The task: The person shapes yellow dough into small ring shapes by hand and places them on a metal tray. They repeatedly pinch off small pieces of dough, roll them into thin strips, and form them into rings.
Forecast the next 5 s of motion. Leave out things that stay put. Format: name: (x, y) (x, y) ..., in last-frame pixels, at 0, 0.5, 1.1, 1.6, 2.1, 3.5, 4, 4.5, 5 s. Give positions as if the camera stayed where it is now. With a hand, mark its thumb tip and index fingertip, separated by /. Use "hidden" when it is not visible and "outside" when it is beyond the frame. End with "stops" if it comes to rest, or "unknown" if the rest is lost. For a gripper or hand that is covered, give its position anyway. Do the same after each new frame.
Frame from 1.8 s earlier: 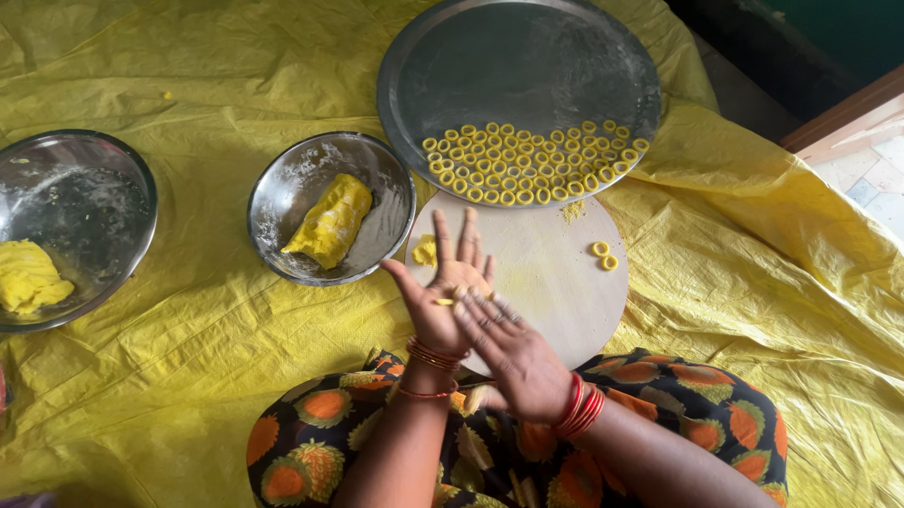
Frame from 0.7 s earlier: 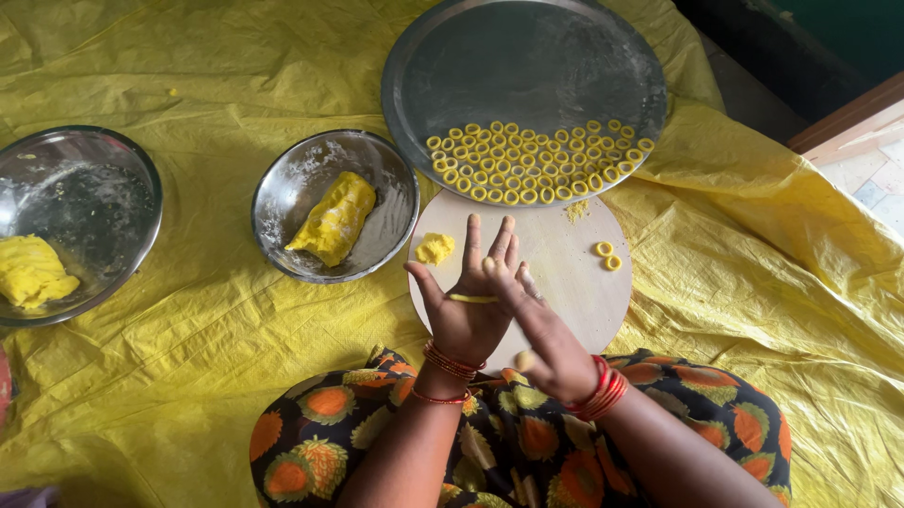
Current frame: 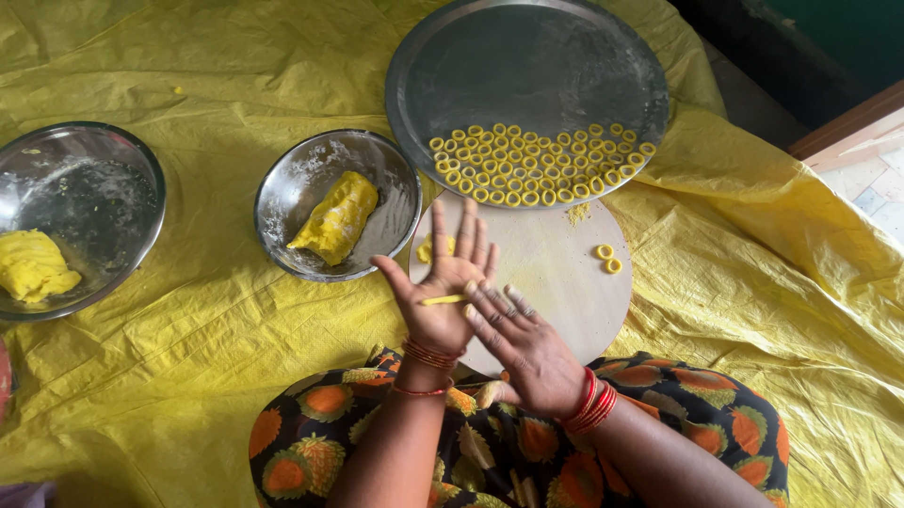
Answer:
left hand: (369, 259)/(441, 197) (361, 261)/(426, 197) (390, 259)/(456, 202) (388, 260)/(455, 198) (393, 253)/(452, 198) (384, 255)/(450, 199) (374, 256)/(442, 193) (379, 261)/(442, 198) (389, 259)/(459, 205)
right hand: (485, 399)/(471, 302) (479, 413)/(465, 313) (493, 386)/(484, 286) (494, 405)/(481, 299) (491, 411)/(471, 306) (523, 381)/(489, 287) (485, 405)/(476, 299) (503, 377)/(488, 284) (494, 371)/(495, 277)

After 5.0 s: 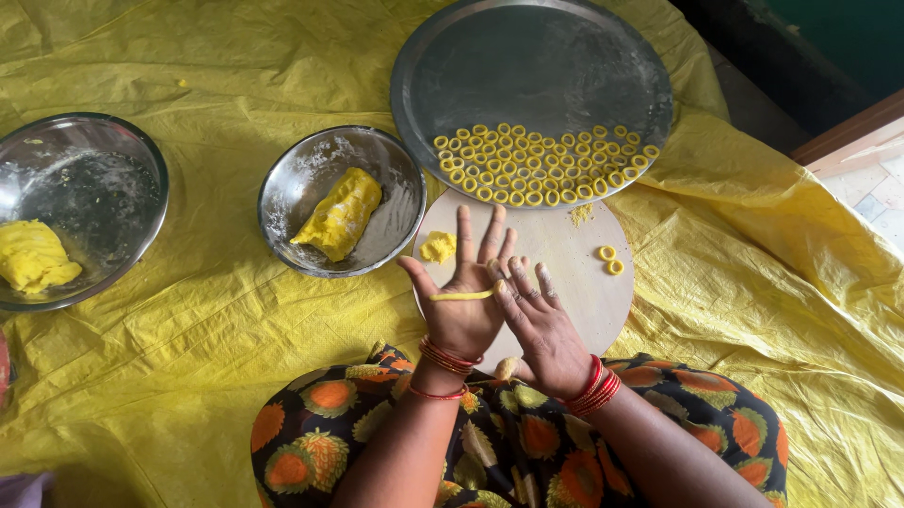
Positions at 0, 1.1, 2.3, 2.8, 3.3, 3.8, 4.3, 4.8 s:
small hand-rolled piece of yellow dough: (463, 296) (459, 306) (461, 296) (472, 315) (537, 267) (531, 263) (537, 265) (540, 273)
left hand: (393, 257)/(464, 204) (390, 256)/(457, 196) (405, 257)/(475, 204) (406, 254)/(479, 206) (510, 263)/(528, 258) (499, 263)/(500, 245) (502, 261)/(509, 249) (513, 268)/(515, 254)
right hand: (496, 371)/(498, 277) (488, 417)/(470, 307) (483, 399)/(471, 301) (499, 325)/(494, 304) (560, 275)/(560, 258) (559, 276)/(555, 263) (564, 271)/(556, 256) (573, 264)/(571, 247)

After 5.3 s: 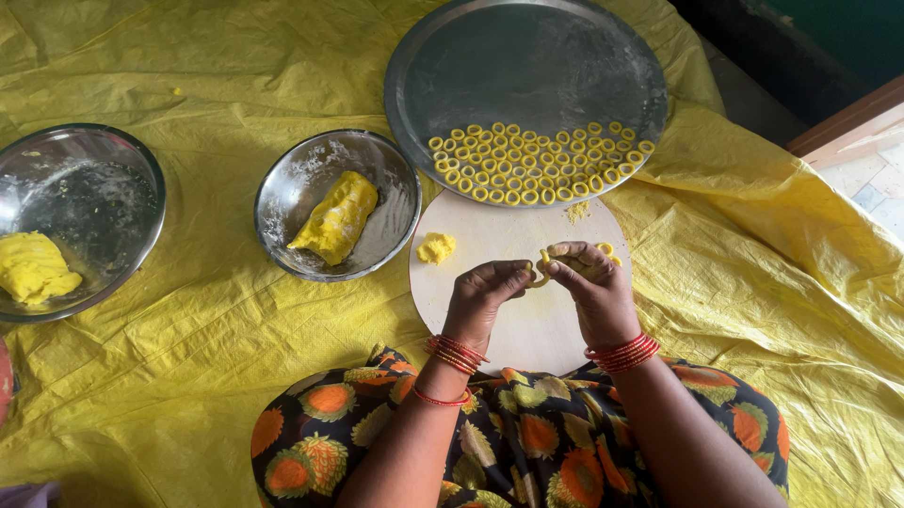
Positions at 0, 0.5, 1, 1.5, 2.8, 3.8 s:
left hand: (524, 275)/(528, 267) (526, 280)/(530, 277) (523, 280)/(526, 280) (523, 279)/(526, 283) (508, 274)/(515, 276) (441, 269)/(433, 272)
right hand: (556, 265)/(552, 252) (544, 273)/(539, 267) (537, 286)/(531, 265) (537, 288)/(537, 270) (540, 283)/(538, 275) (559, 267)/(552, 259)

